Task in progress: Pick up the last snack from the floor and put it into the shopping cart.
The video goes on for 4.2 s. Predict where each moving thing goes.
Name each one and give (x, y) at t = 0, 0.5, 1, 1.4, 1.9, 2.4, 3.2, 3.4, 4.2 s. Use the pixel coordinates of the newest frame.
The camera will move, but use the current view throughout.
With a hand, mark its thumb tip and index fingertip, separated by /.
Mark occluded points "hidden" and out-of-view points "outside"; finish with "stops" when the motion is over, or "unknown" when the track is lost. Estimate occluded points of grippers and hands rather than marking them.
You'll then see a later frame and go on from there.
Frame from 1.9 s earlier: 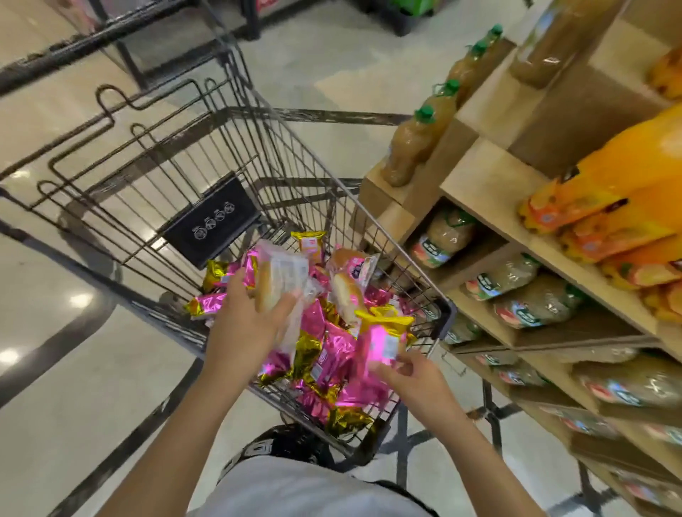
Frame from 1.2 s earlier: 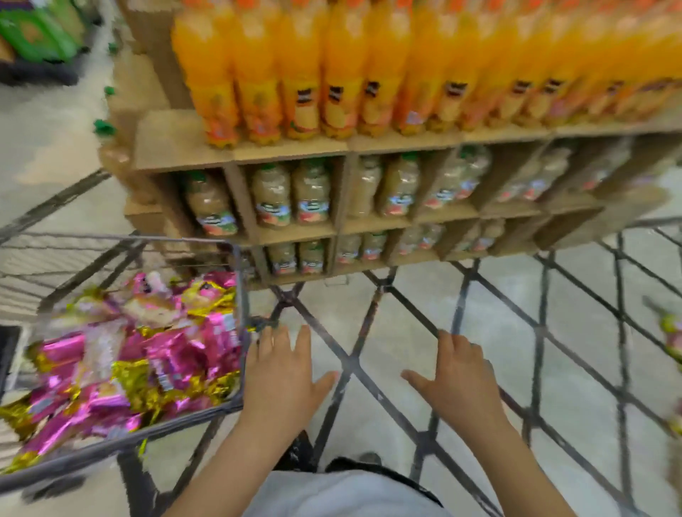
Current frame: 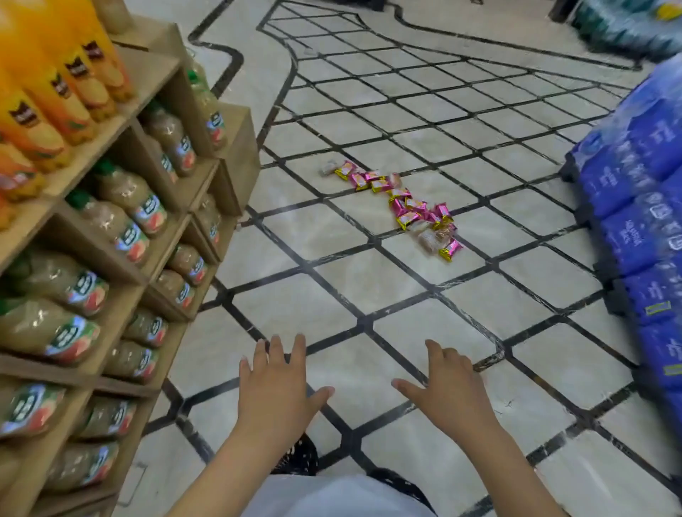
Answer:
clear-wrapped cream-filled bread: (420, 227) (420, 227) (420, 227) (420, 227) (420, 227) (420, 227) (421, 226) (422, 226) (491, 139)
brown bread in pink-labelled clear wrapper: (448, 227) (448, 227) (448, 227) (448, 227) (448, 227) (448, 227) (445, 230) (445, 227) (517, 149)
left hand: (334, 379)/(299, 324) (366, 284)/(347, 244) (449, 190)/(427, 176) (423, 168)/(413, 153) (452, 110)/(439, 107) (456, 154)/(443, 150) (426, 228)/(418, 223) (426, 227)/(419, 221) (502, 133)/(489, 134)
right hand: (392, 373)/(427, 335) (435, 301)/(470, 291) (495, 202)/(519, 203) (485, 160)/(505, 165) (484, 140)/(499, 151) (494, 178)/(502, 194) (445, 227)/(451, 239) (442, 224)/(445, 232) (515, 144)/(515, 159)

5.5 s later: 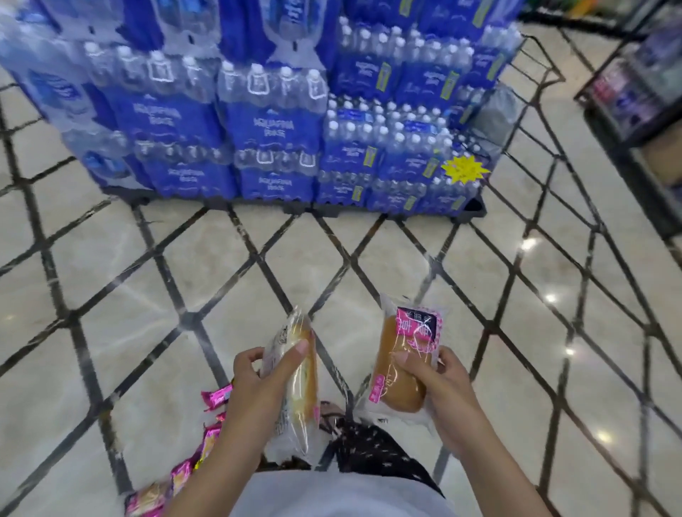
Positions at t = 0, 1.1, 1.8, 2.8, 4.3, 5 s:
clear-wrapped cream-filled bread: (295, 382) outside outside outside outside outside
brown bread in pink-labelled clear wrapper: (406, 359) outside outside outside outside hidden
left hand: (302, 337)/(274, 338) outside outside outside outside outside
right hand: (389, 361)/(405, 350) outside outside outside outside outside

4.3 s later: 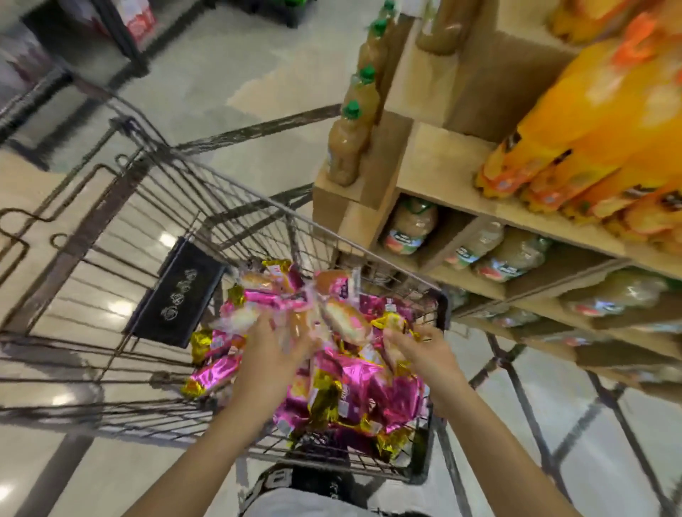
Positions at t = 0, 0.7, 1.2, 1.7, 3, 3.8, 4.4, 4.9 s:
clear-wrapped cream-filled bread: (252, 319) (378, 461) hidden hidden hidden hidden hidden hidden
left hand: (313, 329)/(278, 304) outside outside outside unknown
right hand: (380, 331)/(411, 330) outside outside outside unknown

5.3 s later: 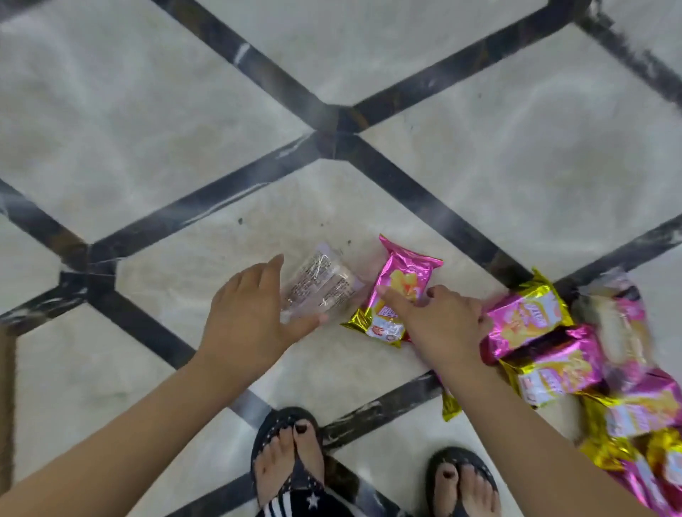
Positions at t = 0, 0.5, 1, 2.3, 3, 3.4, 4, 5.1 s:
clear snack packet with printed text: (318, 289) (295, 307) hidden hidden hidden hidden hidden hidden
pink and gold snack packet: (395, 292) (426, 294) hidden hidden hidden hidden hidden hidden
left hand: (329, 317)/(278, 256) (317, 301)/(272, 289) unknown
right hand: (380, 284)/(419, 309) (391, 281)/(424, 276) unknown

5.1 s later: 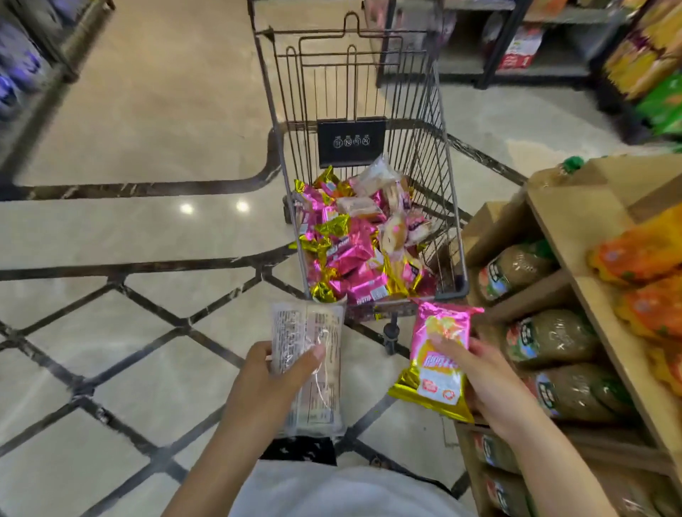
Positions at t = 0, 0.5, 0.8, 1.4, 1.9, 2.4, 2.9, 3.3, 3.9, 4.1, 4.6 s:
clear snack packet with printed text: (309, 367) (340, 160) (376, 142) hidden hidden hidden hidden hidden hidden hidden hidden
pink and gold snack packet: (439, 360) (382, 240) (404, 240) hidden hidden hidden hidden hidden hidden hidden hidden
left hand: (317, 342)/(296, 338) (349, 159)/(335, 153) (389, 151)/(380, 132) (440, 487)/(488, 431) outside outside unknown
right hand: (431, 339)/(425, 340) (381, 225)/(381, 233) (408, 249)/(417, 270) outside outside unknown

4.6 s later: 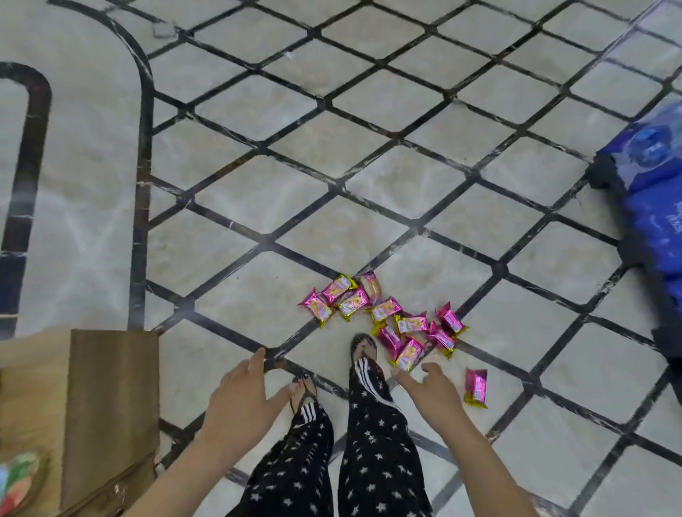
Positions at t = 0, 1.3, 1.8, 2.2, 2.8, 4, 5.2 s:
pink and gold snack packet: (318, 307) (320, 291) (358, 169) (453, 118) (513, 166) outside hidden
pink and gold snack packet: (353, 304) (355, 293) (410, 195) (527, 176) (653, 286) outside hidden
left hand: (294, 377)/(260, 342) (330, 282)/(323, 286) (374, 158)/(354, 160) (488, 103)/(451, 106) (563, 157)/(529, 144) unknown
right hand: (391, 368)/(420, 363) (347, 280)/(356, 295) (403, 180)/(406, 194) (531, 145)/(517, 172) (668, 244)/(642, 260) outside unknown

